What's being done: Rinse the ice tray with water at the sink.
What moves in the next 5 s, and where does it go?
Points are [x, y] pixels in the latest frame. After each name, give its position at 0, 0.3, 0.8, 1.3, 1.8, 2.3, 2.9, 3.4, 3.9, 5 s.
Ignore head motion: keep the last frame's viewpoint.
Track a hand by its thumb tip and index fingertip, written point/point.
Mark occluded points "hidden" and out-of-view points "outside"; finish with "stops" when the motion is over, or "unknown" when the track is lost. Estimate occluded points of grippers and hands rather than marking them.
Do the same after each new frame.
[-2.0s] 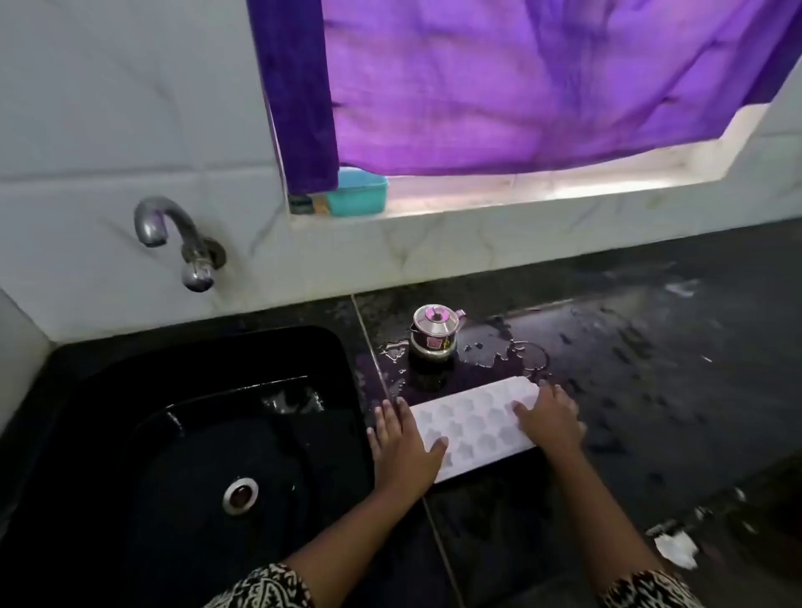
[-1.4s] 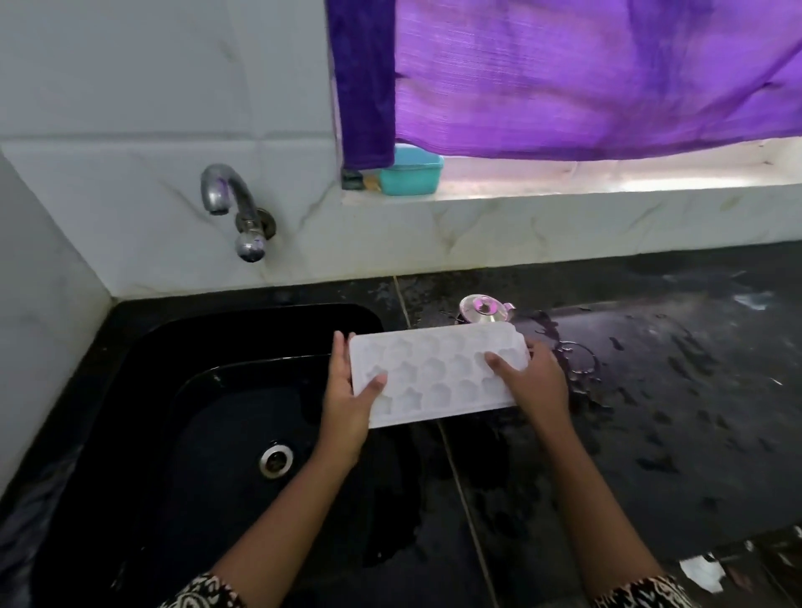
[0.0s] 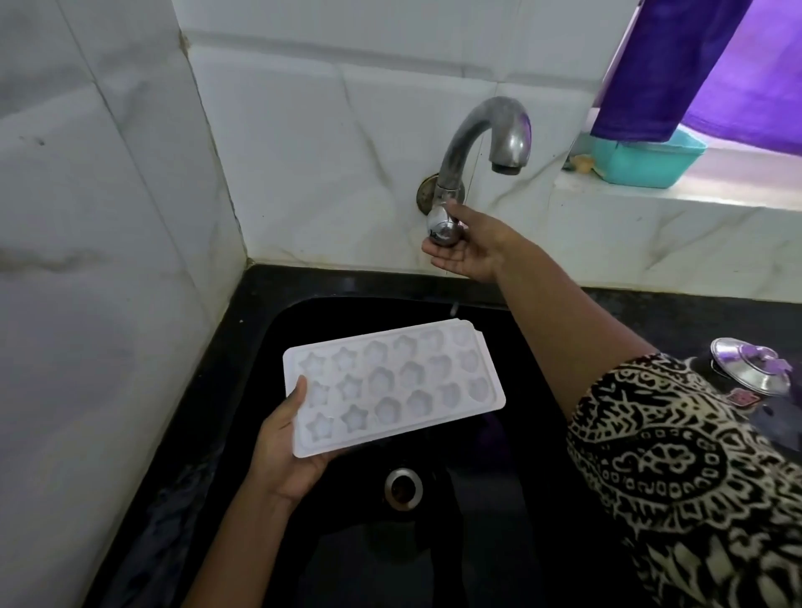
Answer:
white ice cube tray: [393, 385] [398, 387] [379, 387] [381, 381] [373, 381] [378, 385] [373, 386] [380, 389] [366, 379] [369, 375]
left hand: [308, 377]/[354, 372] [317, 373]/[355, 371] [287, 365]/[328, 365] [289, 363]/[336, 360] [280, 367]/[319, 353] [285, 373]/[327, 358] [280, 374]/[320, 357] [287, 374]/[328, 360] [270, 367]/[314, 355] [286, 370]/[309, 353]
right hand: [443, 204]/[436, 226] [436, 202]/[437, 224] [499, 326]/[492, 315] [424, 348]/[437, 324] [423, 349]/[433, 326] [429, 353]/[441, 332] [421, 353]/[432, 331] [424, 361]/[440, 341] [416, 352]/[424, 319] [430, 348]/[439, 341]

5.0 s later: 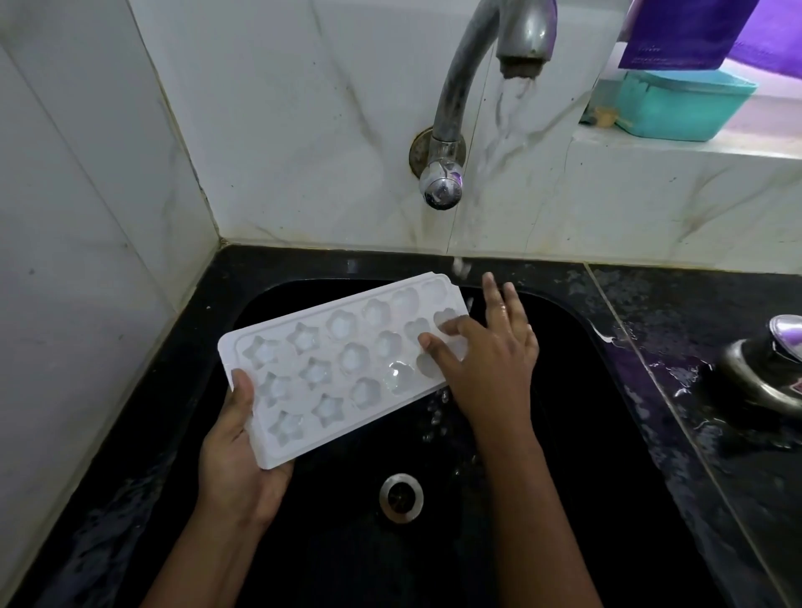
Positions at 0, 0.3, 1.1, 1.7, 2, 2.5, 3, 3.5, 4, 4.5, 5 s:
white ice cube tray: [351, 366] [343, 363] [359, 363] [325, 352] [324, 347] [345, 355] [347, 349] [349, 351] stops
left hand: [241, 360]/[280, 341] [226, 366]/[273, 340] [246, 366]/[285, 340] [215, 362]/[256, 333] [217, 364]/[257, 334] [232, 357]/[288, 331] [226, 349]/[293, 323] [232, 351]/[299, 322] [235, 352]/[302, 327] [236, 356]/[302, 329] [241, 357]/[308, 334]
right hand: [426, 333]/[438, 325] [419, 328]/[430, 320] [435, 319]/[443, 318] [448, 316]/[442, 311] [441, 327]/[439, 316] [433, 326]/[445, 318] [434, 327]/[440, 317] [434, 330]/[437, 319] [436, 335]/[441, 322] stops

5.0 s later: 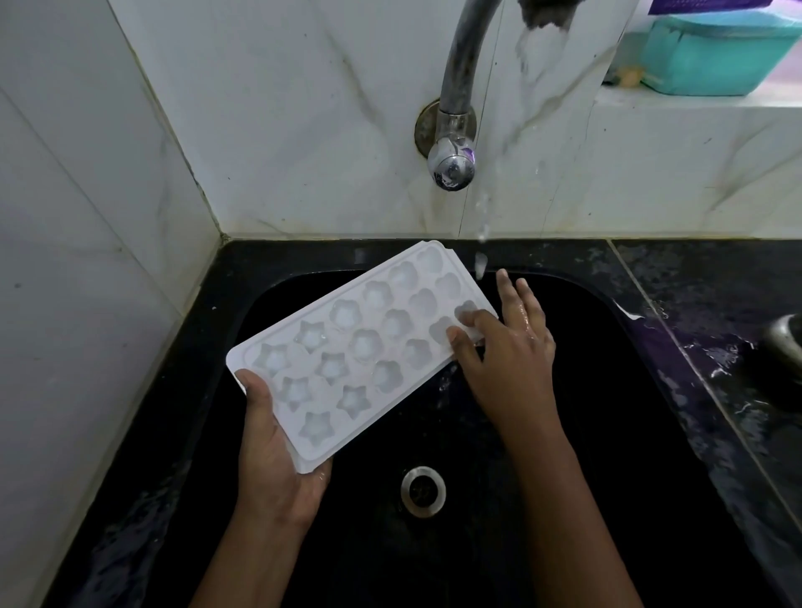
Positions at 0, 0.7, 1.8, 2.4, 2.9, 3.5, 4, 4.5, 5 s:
white ice cube tray: [365, 352] [373, 353] [377, 354] [381, 356] [385, 364] [406, 380] [414, 377] [421, 382] [421, 382]
left hand: [248, 363]/[318, 334] [261, 357]/[332, 335] [252, 365]/[319, 335] [255, 367]/[320, 339] [259, 374]/[327, 348] [275, 382]/[349, 359] [285, 376]/[357, 355] [292, 380]/[363, 359] [293, 381]/[359, 356]
right hand: [451, 329]/[456, 317] [458, 335]/[470, 326] [457, 328]/[464, 320] [452, 330]/[464, 323] [435, 324]/[439, 290] [428, 320]/[434, 306] [440, 321]/[447, 305] [447, 327]/[452, 321] [451, 329]/[454, 317]

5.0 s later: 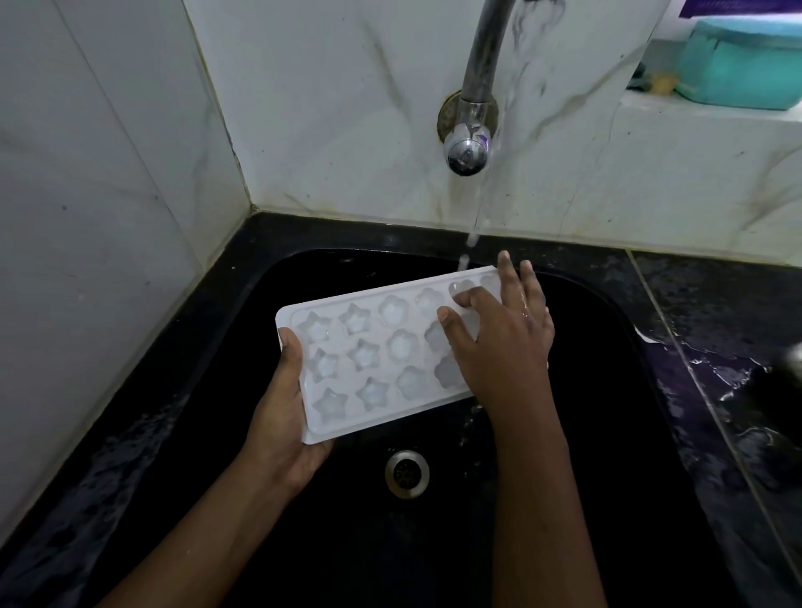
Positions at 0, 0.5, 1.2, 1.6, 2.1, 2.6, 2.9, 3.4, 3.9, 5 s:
white ice cube tray: [409, 351] [411, 353] [406, 353] [413, 350] [403, 342] [394, 338] [398, 336] [399, 338] [392, 346] [391, 335]
left hand: [286, 328]/[355, 321] [287, 328]/[357, 324] [284, 326]/[352, 320] [289, 325]/[358, 320] [282, 322]/[349, 318] [273, 324]/[340, 317] [277, 321]/[345, 316] [285, 326]/[353, 319] [268, 337]/[341, 326] [270, 330]/[340, 317]
right hand: [444, 306]/[451, 297] [447, 307]/[454, 297] [438, 301]/[453, 298] [451, 300]/[461, 289] [445, 304]/[448, 284] [454, 312]/[453, 323] [452, 315]/[452, 313] [438, 314]/[448, 302] [436, 316]/[451, 311] [435, 309]/[441, 296]

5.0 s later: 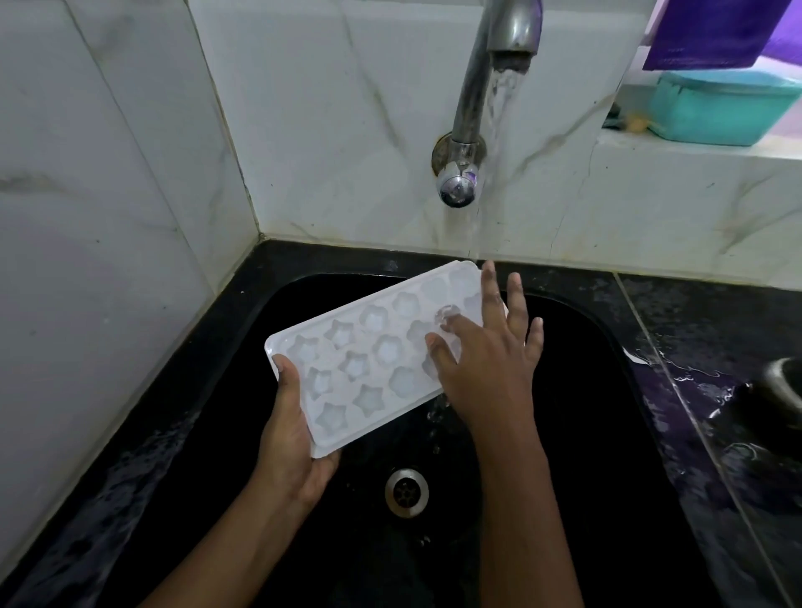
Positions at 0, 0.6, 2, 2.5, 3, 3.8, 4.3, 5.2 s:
white ice cube tray: [388, 355] [399, 355] [392, 346] [394, 349] [401, 350] [400, 351] [412, 352] [442, 355]
left hand: [277, 350]/[342, 338] [290, 349]/[350, 338] [287, 351]/[346, 340] [292, 354]/[347, 343] [299, 349]/[353, 341] [297, 352]/[348, 340] [312, 347]/[363, 340] [332, 348]/[383, 338]
right hand: [430, 330]/[436, 318] [431, 329]/[445, 319] [452, 351]/[454, 333] [454, 354]/[459, 336] [457, 355]/[461, 338] [453, 362]/[458, 348] [453, 358]/[465, 344] [455, 341]/[453, 301]

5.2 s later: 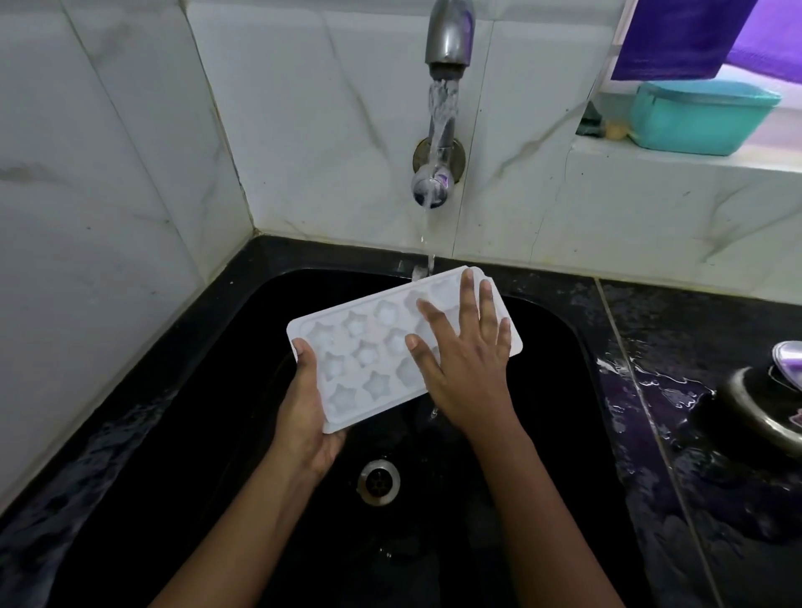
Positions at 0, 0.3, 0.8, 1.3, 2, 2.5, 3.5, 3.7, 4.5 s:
white ice cube tray: [405, 347] [416, 355] [415, 367] [418, 360] [417, 357] [421, 358] [412, 353] [411, 357] [399, 362]
left hand: [297, 335]/[352, 329] [310, 340]/[363, 337] [311, 356]/[366, 350] [314, 348]/[368, 343] [311, 347]/[364, 342] [315, 346]/[369, 339] [309, 342]/[360, 337] [308, 342]/[358, 338] [290, 354]/[345, 344]
right hand: [413, 333]/[420, 296] [416, 324]/[420, 314] [418, 325]/[424, 326] [421, 331]/[426, 311] [410, 329]/[415, 312] [412, 330]/[420, 311] [403, 334]/[411, 303] [412, 326]/[421, 307] [395, 331]/[396, 313]

